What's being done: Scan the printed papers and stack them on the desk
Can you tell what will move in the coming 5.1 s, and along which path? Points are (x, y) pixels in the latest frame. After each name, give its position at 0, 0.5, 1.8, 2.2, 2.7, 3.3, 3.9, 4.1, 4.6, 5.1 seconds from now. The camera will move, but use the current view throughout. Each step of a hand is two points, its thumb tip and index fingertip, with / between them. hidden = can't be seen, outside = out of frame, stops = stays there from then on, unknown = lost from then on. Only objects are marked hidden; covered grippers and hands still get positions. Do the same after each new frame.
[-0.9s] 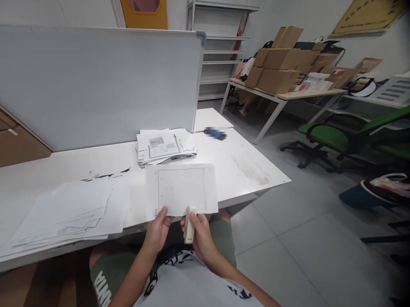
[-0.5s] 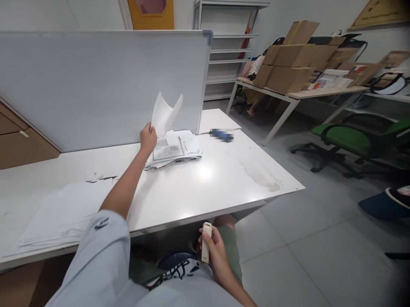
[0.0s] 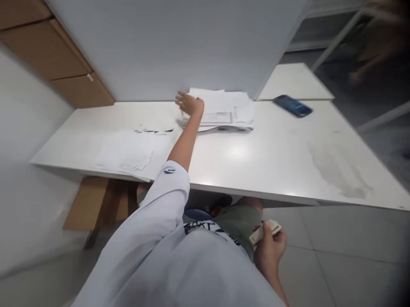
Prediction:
cream stapler: (265, 231) (180, 220) (228, 215) (226, 215) (235, 209) (236, 215) (234, 210) (233, 206) (230, 222) (219, 207)
plain white paper: (130, 148) (125, 153) (131, 151) (134, 132) (198, 157) (197, 190) (199, 186) (199, 190) (200, 183) (208, 175)
left hand: (194, 100)/(180, 93) (141, 159)/(141, 161) (146, 160)/(139, 154) (135, 143)/(137, 144) (184, 161)/(181, 154) (189, 197)/(184, 187) (192, 193)/(185, 191) (191, 196)/(184, 201) (195, 188)/(192, 195) (207, 186)/(201, 199)
right hand: (265, 224)/(267, 224) (173, 231)/(169, 209) (223, 202)/(227, 201) (220, 200)/(224, 199) (241, 190)/(233, 178) (237, 206)/(229, 192) (228, 202)/(229, 188) (226, 201)/(230, 189) (228, 210)/(219, 213) (219, 193)/(213, 199)

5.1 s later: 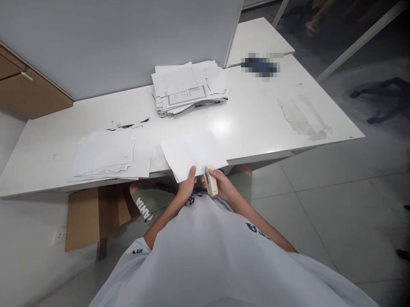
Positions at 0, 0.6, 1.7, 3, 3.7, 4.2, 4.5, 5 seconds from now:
cream stapler: (211, 182) (211, 183) (233, 181) (188, 193) (206, 181) (225, 174) stops
plain white paper: (193, 155) (206, 150) (183, 79) stops
printed paper with oval logo: (105, 151) (105, 151) (105, 151) (110, 155) (167, 143) (189, 162) (193, 165) (197, 168)
left hand: (195, 166)/(194, 180) (202, 170)/(195, 177) (111, 137)/(110, 150) (123, 159)/(122, 156) (156, 160)/(156, 157) (183, 174)/(177, 169) (184, 177)/(180, 173) (177, 173)/(174, 177)
right hand: (208, 169)/(204, 176) (210, 171)/(207, 177) (234, 169)/(228, 171) (180, 180)/(180, 185) (208, 168)/(197, 168) (218, 164)/(218, 167) (217, 165)/(217, 164) (219, 172)/(220, 165)

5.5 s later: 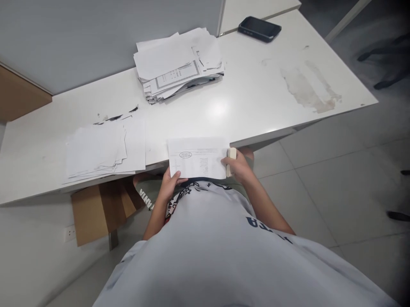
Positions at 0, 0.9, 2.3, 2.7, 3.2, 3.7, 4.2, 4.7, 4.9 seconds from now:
cream stapler: (231, 160) (203, 171) (255, 149) (237, 150) (220, 149) (224, 146) (222, 146) (200, 158) (186, 163)
printed paper with oval logo: (197, 158) (199, 143) (164, 64) stops
left hand: (181, 171)/(179, 164) (191, 167)/(191, 163) (183, 69)/(172, 62) (185, 130)/(182, 114) (224, 174)/(216, 147) (221, 183)/(235, 167) (220, 183)/(222, 158) (138, 166)/(138, 172) (107, 170)/(117, 176)
right hand: (221, 159)/(223, 151) (200, 164)/(200, 169) (273, 132)/(251, 129) (245, 138)/(233, 130) (224, 137)/(209, 121) (226, 134)/(209, 121) (223, 130)/(212, 113) (203, 143)/(193, 143) (183, 149)/(181, 149)

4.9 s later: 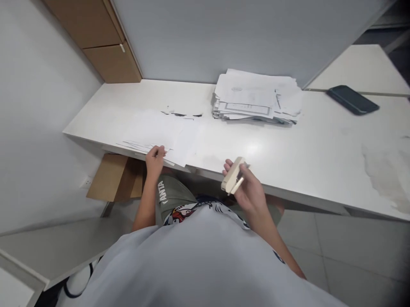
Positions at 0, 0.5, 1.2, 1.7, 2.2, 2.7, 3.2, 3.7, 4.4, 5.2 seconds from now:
cream stapler: (234, 176) (230, 158) (239, 157) (248, 163) (248, 170) (239, 165) (239, 165) (250, 174) (242, 189) (221, 193)
white paper sheets: (157, 132) (158, 125) (169, 131) (181, 139) (184, 141) (183, 141) (194, 146) (199, 153) (198, 148) (192, 152)
left hand: (162, 146)/(164, 155) (168, 144)/(162, 136) (176, 139)/(171, 142) (190, 146)/(186, 150) (194, 164)/(199, 153) (194, 164)/(200, 153) (194, 158)/(198, 152) (200, 177)/(212, 169) (195, 155)/(195, 157) (184, 172)/(197, 168)
right hand: (238, 163)/(236, 162) (247, 152)/(247, 150) (255, 148)/(252, 155) (268, 153)/(255, 153) (265, 152)/(254, 160) (271, 156)/(252, 151) (261, 156)/(252, 152) (271, 158)/(255, 158) (248, 170)/(234, 176) (218, 173)/(212, 184)

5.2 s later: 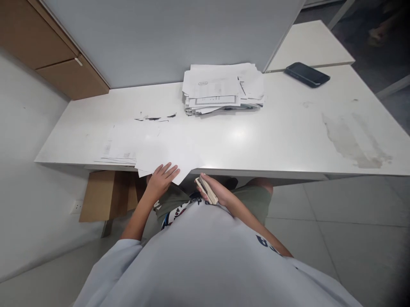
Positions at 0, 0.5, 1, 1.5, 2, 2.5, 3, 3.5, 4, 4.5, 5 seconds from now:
cream stapler: (206, 190) (199, 190) (199, 191) (198, 194) (201, 194) (268, 211) (291, 215) (240, 164) (227, 96) (222, 100) (273, 96)
white paper sheets: (172, 156) (169, 157) (170, 157) (173, 163) (175, 161) (247, 47) (222, 80) (221, 85) (233, 76) (221, 82) (216, 82)
white paper sheets: hidden hidden hidden hidden hidden (150, 148) (150, 148) (166, 154) (164, 158) (167, 156) (172, 151)
left hand: (168, 178)/(181, 171) (177, 179)/(184, 176) (174, 184)/(185, 178) (177, 193)/(186, 190) (173, 177)/(184, 169) (225, 74)/(243, 54) (250, 110)/(258, 84) (159, 174)/(156, 159) (145, 174)/(154, 160) (142, 169)/(145, 154) (161, 164)/(165, 143)
right hand: (199, 172)/(197, 184) (190, 177)/(189, 186) (188, 179)/(190, 189) (187, 181)/(188, 189) (191, 179)/(190, 183) (274, 194)/(266, 196) (294, 202)/(288, 207) (228, 163)/(236, 155) (220, 100)/(228, 93) (217, 104)/(221, 96) (263, 85)/(269, 85)

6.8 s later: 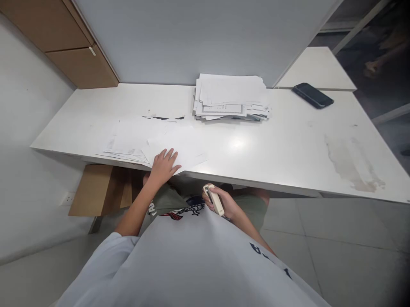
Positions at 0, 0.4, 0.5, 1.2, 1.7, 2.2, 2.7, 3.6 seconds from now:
cream stapler: (214, 200) (218, 202) (221, 200) (226, 193) (226, 198) (228, 195) (231, 192) (269, 190)
white paper sheets: (178, 151) (177, 143) (183, 140) (212, 155) (213, 156) (216, 159) (216, 160) (213, 17)
left hand: (180, 165)/(177, 153) (169, 153)/(173, 147) (174, 154)/(179, 150) (203, 170)/(212, 166) (206, 174)/(208, 168) (206, 173)/(212, 172) (208, 179)/(217, 178) (205, 57)/(207, 37)
right hand: (209, 189)/(209, 192) (213, 190)/(215, 194) (216, 187)/(215, 192) (226, 181)/(218, 180) (229, 186)/(219, 186) (230, 185)/(221, 186) (234, 177)/(224, 184) (279, 178)/(267, 175)

